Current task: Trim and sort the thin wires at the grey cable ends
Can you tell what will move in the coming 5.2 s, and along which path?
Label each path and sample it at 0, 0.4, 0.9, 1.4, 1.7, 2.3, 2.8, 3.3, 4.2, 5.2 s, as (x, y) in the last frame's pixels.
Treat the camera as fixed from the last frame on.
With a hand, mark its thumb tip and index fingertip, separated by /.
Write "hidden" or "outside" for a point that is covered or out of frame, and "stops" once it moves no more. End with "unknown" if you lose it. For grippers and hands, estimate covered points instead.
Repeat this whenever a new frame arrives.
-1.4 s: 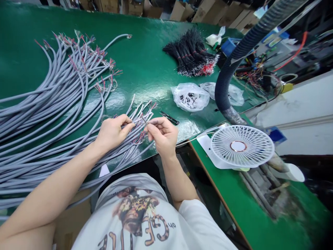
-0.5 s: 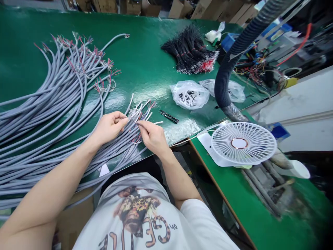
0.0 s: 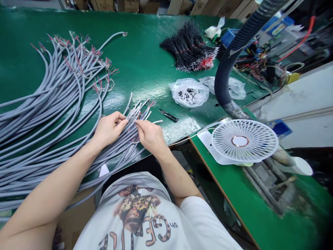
grey cable with thin wires: (125, 121) (126, 120) (126, 120) (126, 120) (127, 120) (133, 121) (126, 115) (127, 115) (127, 116) (125, 113)
left hand: (127, 121)/(126, 122) (128, 121)/(126, 120) (128, 121)/(126, 121) (128, 121)/(126, 121) (129, 121)/(128, 120) (134, 123)/(132, 122) (129, 117)/(125, 117) (128, 117)/(124, 116) (129, 117)/(124, 115) (127, 115)/(121, 114)
right hand: (138, 125)/(134, 122) (139, 125)/(134, 122) (139, 124)/(135, 122) (140, 125)/(136, 126) (139, 123)/(135, 121) (148, 117)/(143, 116) (147, 124)/(141, 122) (136, 127)/(130, 126) (136, 125)/(129, 123) (126, 114)/(128, 116)

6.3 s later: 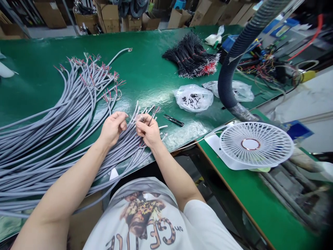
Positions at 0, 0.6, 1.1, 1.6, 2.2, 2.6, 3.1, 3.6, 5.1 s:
grey cable with thin wires: (125, 118) (130, 122) (131, 119) (124, 115) (128, 117) (119, 118) (113, 113) (128, 121) (135, 124)
black-handled needle pick: (151, 119) (151, 119) (150, 117) (144, 119) (137, 121) (140, 121) (140, 122) (140, 121) (147, 124)
left hand: (128, 114)/(126, 118) (133, 127)/(132, 120) (135, 124)/(131, 119) (124, 112)/(126, 115) (129, 118)/(125, 119) (117, 106)/(117, 113) (101, 100)/(103, 106) (130, 123)/(130, 119) (140, 130)/(139, 125)
right hand: (136, 122)/(140, 121) (137, 119)/(139, 118) (135, 116)/(139, 118) (138, 116)/(142, 115) (129, 120)/(130, 126) (130, 121)/(130, 127) (131, 123)/(131, 127) (132, 121)/(132, 126) (143, 122)/(138, 124)

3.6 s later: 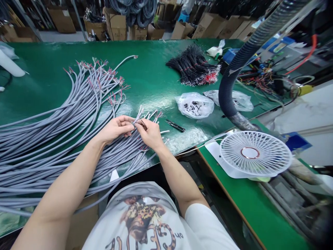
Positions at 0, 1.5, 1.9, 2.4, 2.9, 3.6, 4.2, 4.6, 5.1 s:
grey cable with thin wires: (132, 124) (139, 127) (141, 130) (139, 128) (135, 125) (133, 125) (132, 126) (138, 123) (135, 123)
black-handled needle pick: (144, 124) (151, 128) (157, 123) hidden hidden hidden hidden (156, 120) (165, 125)
left hand: (134, 125)/(134, 122) (143, 133)/(143, 128) (145, 130)/(143, 132) (142, 127)/(141, 130) (138, 123)/(136, 124) (136, 122)/(134, 123) (134, 119)/(131, 122) (138, 128)/(134, 123) (136, 124)/(133, 123)
right hand: (136, 124)/(135, 129) (147, 126)/(142, 127) (153, 122)/(151, 124) (191, 102)/(188, 105) (192, 103)/(191, 104) (159, 127)/(158, 131) (162, 119)/(164, 118) (138, 121)/(146, 130) (136, 131)/(135, 136)

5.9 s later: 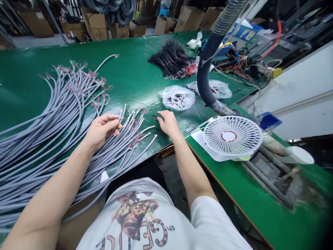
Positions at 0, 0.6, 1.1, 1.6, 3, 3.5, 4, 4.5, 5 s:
black thread snips: (158, 118) (170, 117) (145, 135) (145, 135) (142, 133) (146, 124) (142, 127) (145, 142) (147, 143)
grey cable with thin wires: (119, 120) (126, 121) (131, 126) (131, 126) (132, 131) (131, 125) (124, 125) (119, 136) (126, 143)
left hand: (120, 122)/(118, 119) (131, 121)/(130, 123) (135, 127)/(132, 128) (134, 128)/(132, 130) (135, 133)/(132, 138) (132, 125)/(130, 129) (126, 118)/(126, 126) (120, 128)/(120, 134) (130, 146)/(129, 142)
right hand: (157, 118)/(155, 115) (166, 119)/(167, 118) (142, 131)/(142, 136) (141, 132)/(142, 135) (143, 133)/(141, 134) (135, 128)/(135, 130) (137, 128)/(133, 129) (141, 142)/(133, 143) (140, 142)/(136, 142)

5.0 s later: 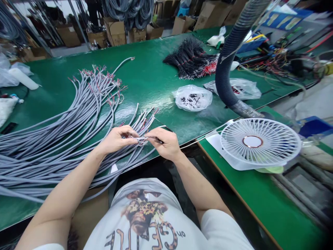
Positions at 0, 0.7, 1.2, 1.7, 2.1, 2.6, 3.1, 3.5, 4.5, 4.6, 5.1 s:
black thread snips: (156, 140) (154, 135) (157, 133) (155, 136) (157, 134) (156, 133) (148, 136) (148, 130) (155, 123) (153, 123) (135, 127)
grey cable with thin wires: (136, 139) (137, 136) (135, 138) (129, 134) (129, 131) (131, 137) (139, 148) (133, 144) (132, 134) (132, 134) (126, 126)
left hand: (139, 142)/(138, 139) (137, 137)/(135, 137) (134, 148)/(135, 150) (126, 126)/(124, 128) (124, 122)/(122, 124) (134, 144)/(134, 137) (139, 153)/(137, 157) (131, 133)/(133, 138) (127, 131)/(126, 112) (129, 135)/(124, 111) (127, 128)/(118, 110)
right hand: (149, 138)/(145, 139) (147, 135)/(145, 136) (147, 132)/(147, 135) (145, 136)/(144, 139) (148, 133)/(147, 136) (147, 132)/(148, 137) (145, 148)/(146, 147) (142, 143)/(142, 140) (143, 125)/(145, 126) (143, 120)/(144, 123) (131, 128)/(128, 124)

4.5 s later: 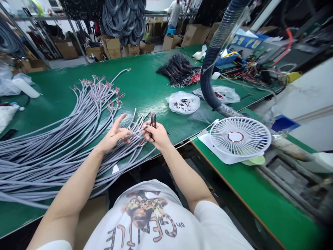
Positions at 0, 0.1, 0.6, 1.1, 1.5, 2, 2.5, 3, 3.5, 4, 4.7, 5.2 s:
black thread snips: (153, 124) (151, 123) (135, 128) (136, 123) (134, 133) (132, 145) (141, 137) (165, 127) (147, 133) (150, 127) (148, 139) (149, 129)
grey cable with thin wires: (133, 134) (133, 134) (127, 128) (127, 127) (125, 128) (122, 147) (125, 131) (135, 133) (138, 136) (134, 130) (136, 136) (129, 132)
left hand: (129, 131)/(126, 116) (131, 135)/(125, 114) (128, 129)/(119, 114) (127, 130)/(126, 123) (125, 128)/(126, 126) (126, 139)/(123, 154) (124, 132)/(120, 139) (136, 133)/(131, 141) (140, 139)/(140, 140) (133, 132)/(135, 132) (137, 138)/(137, 136) (128, 135)/(127, 126)
right hand: (143, 125)/(144, 127) (142, 121)/(143, 125) (131, 129)/(129, 126) (128, 127)/(130, 129) (128, 130)/(128, 132) (132, 147)/(135, 148) (134, 142)/(137, 146) (152, 130)/(151, 129) (147, 133)/(145, 137) (140, 133)/(142, 134) (143, 138)/(142, 139) (143, 126)/(143, 132)

